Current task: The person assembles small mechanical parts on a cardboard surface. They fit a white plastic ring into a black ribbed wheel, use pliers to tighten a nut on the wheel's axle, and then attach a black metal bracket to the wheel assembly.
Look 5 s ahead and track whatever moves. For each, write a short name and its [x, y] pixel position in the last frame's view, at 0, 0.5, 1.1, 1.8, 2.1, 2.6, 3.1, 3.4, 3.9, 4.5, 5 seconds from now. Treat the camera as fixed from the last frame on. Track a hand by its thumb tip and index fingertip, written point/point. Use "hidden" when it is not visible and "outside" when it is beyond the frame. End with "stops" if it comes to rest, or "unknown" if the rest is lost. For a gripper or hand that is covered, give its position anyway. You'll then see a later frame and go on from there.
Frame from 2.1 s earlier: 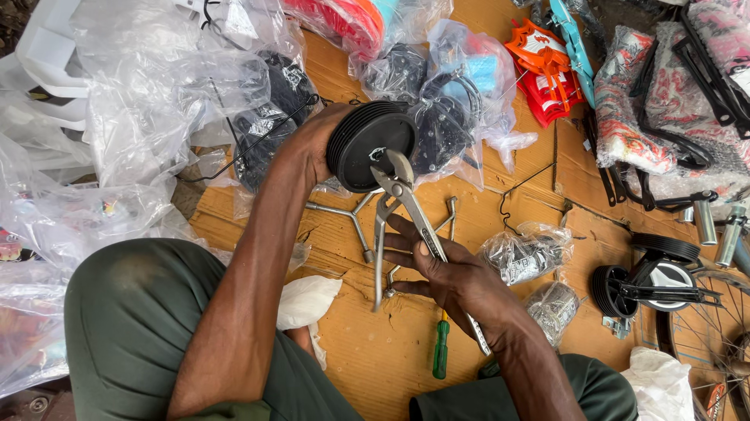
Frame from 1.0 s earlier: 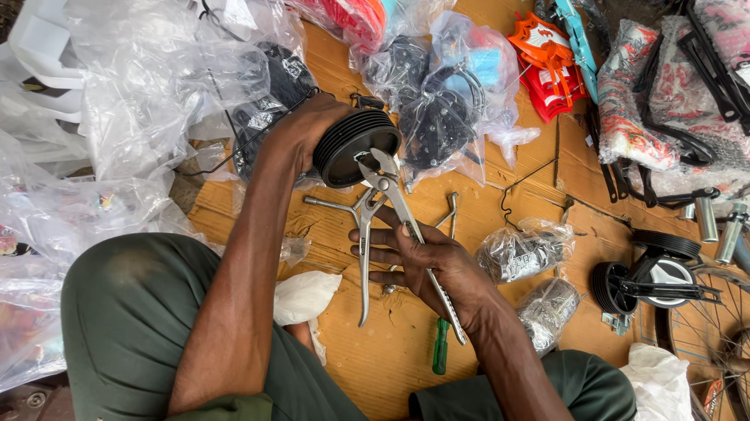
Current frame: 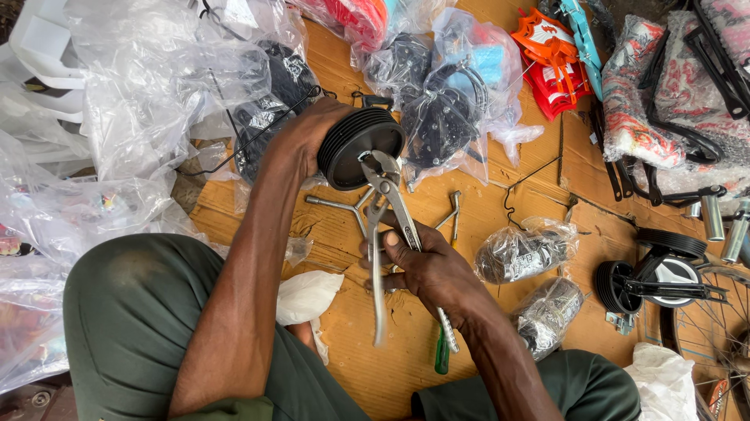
black ribbed wheel with bracket: [361, 149] [368, 118] [375, 128] [357, 105] [373, 114] [373, 109] [377, 120] [382, 123] stops
silver adjustable pliers: [391, 213] [394, 205] [397, 202] [391, 236] [367, 238] stops
white three-spoke plastic ring: hidden [372, 173] [372, 173] [372, 173] [372, 173] [474, 134] [377, 117] [383, 121] stops
left hand: [360, 116]/[353, 128] [360, 71]/[374, 71] [374, 84]/[388, 92] [335, 59]/[360, 72] [333, 41]/[380, 69] [331, 58]/[353, 63] [355, 49]/[380, 77] [361, 50]/[389, 91] [353, 48]/[388, 91] [350, 52]/[382, 89] [353, 62]/[383, 95]
right hand: [386, 237]/[371, 221] [418, 211]/[368, 211] [413, 207]/[370, 205] [383, 260]/[388, 233] [383, 206]/[392, 163] [502, 155]/[506, 136] [376, 142]/[404, 104] [381, 142]/[397, 106] [372, 135]/[376, 102] [371, 134]/[375, 100] [368, 126]/[376, 105]

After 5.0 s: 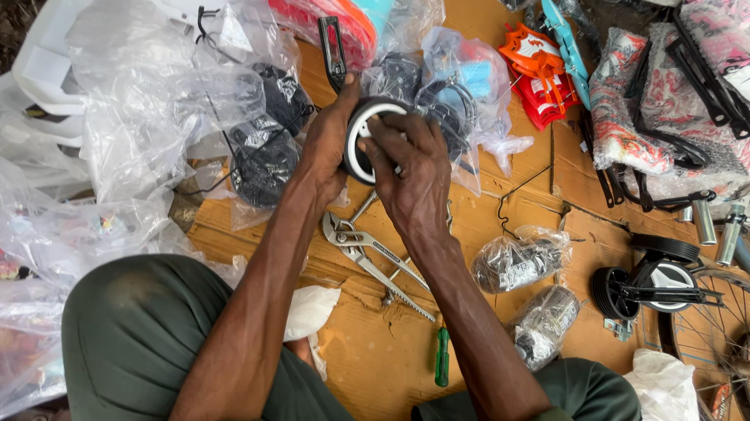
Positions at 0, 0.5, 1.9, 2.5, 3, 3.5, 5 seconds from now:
black ribbed wheel with bracket: [379, 140] [384, 129] [397, 133] [388, 119] [401, 127] [391, 135] [391, 125]
white three-spoke plastic ring: [379, 140] [385, 130] [392, 143] [383, 124] [399, 135] [392, 143] [394, 129]
left hand: [349, 82]/[379, 113] [383, 115]/[388, 102] [425, 149]/[402, 112] [392, 101]/[379, 90] [411, 135]/[398, 101] [418, 142]/[397, 115] [411, 146]/[384, 91]
right hand: [365, 144]/[371, 124] [422, 131]/[435, 108] [414, 129]/[414, 105] [419, 115]/[429, 95] [416, 123]/[425, 86] [410, 133]/[412, 101] [418, 124]/[425, 94]

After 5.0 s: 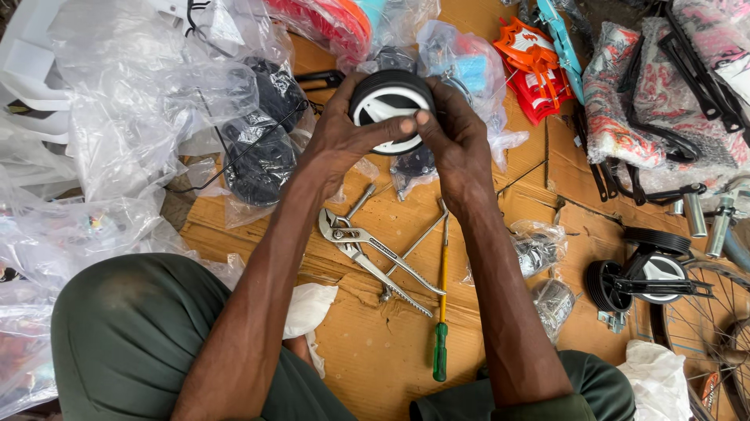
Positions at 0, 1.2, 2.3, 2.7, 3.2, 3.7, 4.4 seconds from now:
black ribbed wheel with bracket: [391, 111] [419, 75] [667, 191] [717, 289] [707, 257] stops
white three-spoke plastic ring: [391, 119] [357, 73] [658, 185] hidden hidden hidden hidden
clear plastic bag for wheel parts: [262, 138] [262, 138] [262, 138] [262, 138] [262, 138] [278, 141] [285, 148]
left hand: [409, 136]/[381, 79] [331, 45]/[375, 41] [328, 64]/[358, 99] [321, 69]/[350, 104] [298, 66]/[324, 87] [225, 80]/[247, 85] [285, 70]/[266, 67]
right hand: [415, 114]/[423, 83] [423, 124]/[409, 103] [656, 243]/[652, 257] [692, 276]/[698, 301] [619, 185]/[625, 196] [451, 109]/[463, 89] [322, 154]/[326, 147]

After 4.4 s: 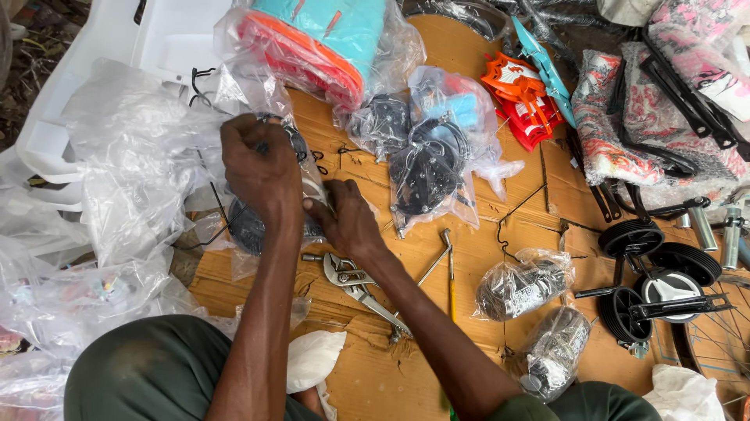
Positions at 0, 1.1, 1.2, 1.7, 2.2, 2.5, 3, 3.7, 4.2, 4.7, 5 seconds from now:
clear plastic bag for wheel parts: [281, 193] [367, 268] [364, 265] [376, 244] [376, 201] [365, 203] [384, 196] [384, 206] [403, 198] [443, 192] [431, 181]
black ribbed wheel: hidden hidden hidden hidden hidden hidden hidden [377, 232] [397, 222] [427, 266] [427, 266]
white three-spoke plastic ring: hidden hidden hidden hidden hidden hidden [376, 162] [353, 188] [380, 169] [376, 181] [373, 191]
white three-spoke plastic ring: hidden hidden hidden hidden [368, 213] [364, 216] [382, 233] [381, 202] [412, 179] [406, 181] [401, 182]
left hand: [275, 123]/[257, 121] [384, 209]/[370, 205] [374, 209]/[356, 212] [375, 172]/[379, 174] [370, 170]/[366, 168] [367, 161]/[362, 165] [407, 219]/[409, 217] [311, 173]/[307, 155] [342, 159]/[331, 175] [334, 108]/[344, 114] [292, 95]/[307, 97]
right hand: [317, 195]/[321, 186] [382, 202]/[382, 187] [388, 211]/[396, 191] [392, 181]/[406, 168] [375, 174]/[376, 163] [370, 167]/[370, 161] [438, 151]/[433, 154] [440, 217]/[455, 207] [464, 237]/[452, 234] [611, 187]/[495, 201] [614, 198]/[539, 178]

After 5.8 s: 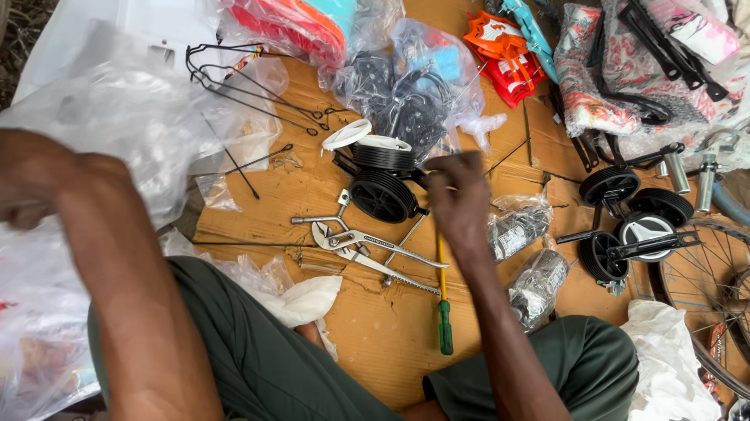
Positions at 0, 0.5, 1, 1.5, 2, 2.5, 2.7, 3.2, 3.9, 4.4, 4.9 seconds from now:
black ribbed wheel: [382, 195] [382, 195] [382, 195] [382, 195] [382, 195] [404, 204] [439, 161] [322, 131] [276, 117] stops
black ribbed wheel: [383, 154] [383, 154] [389, 147] [382, 134] [323, 137] [318, 166] [323, 146] [313, 172] [256, 151] stops
white three-spoke plastic ring: [384, 141] [384, 141] [389, 132] [367, 148] [323, 182] stops
small clear packet of washers: hidden hidden hidden hidden hidden hidden [393, 196] [389, 194] [385, 191] [395, 180] [388, 167]
left hand: [61, 131]/[33, 133] [229, 76]/[190, 45] [396, 193]/[396, 140] [369, 137]/[364, 119] [305, 110]/[307, 115] [319, 139]/[309, 138] [308, 118]/[297, 131] [333, 129]/[307, 110] [383, 176]/[366, 169] [397, 185]/[387, 181] [391, 175]/[380, 178]
right hand: [437, 177]/[424, 170] [346, 195]/[337, 183] [455, 201]/[460, 174] [606, 282]/[619, 277] [604, 244]/[622, 237] [421, 184]/[429, 181] [463, 148]/[463, 143] [344, 185]/[336, 169] [397, 198]/[399, 185] [393, 193]/[395, 186] [393, 177]/[392, 178]

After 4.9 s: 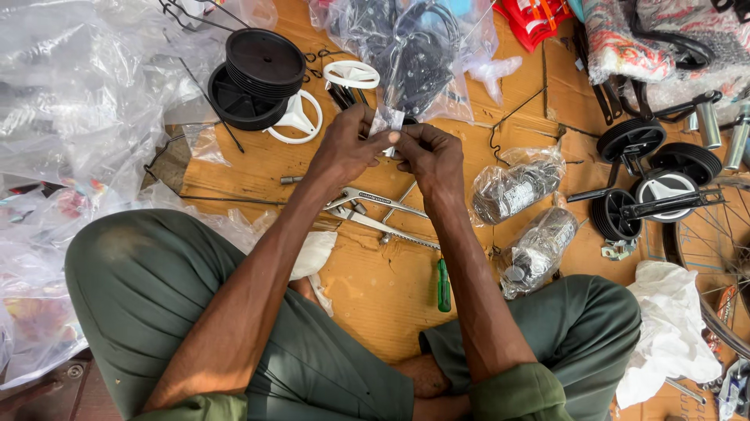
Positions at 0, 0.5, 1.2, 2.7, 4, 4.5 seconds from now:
small clear packet of washers: [388, 123] [411, 140] [393, 117] [374, 109] [391, 124] [384, 119]
left hand: [391, 132]/[379, 136] [401, 148]/[402, 145] [389, 116]/[392, 114] [378, 108]/[375, 106] [355, 138]/[359, 127] [368, 141]/[360, 138]
right hand: [392, 134]/[392, 136] [425, 127]/[419, 123] [405, 109]/[405, 104] [383, 108]/[386, 105] [390, 117]/[392, 118] [381, 132]/[383, 127]

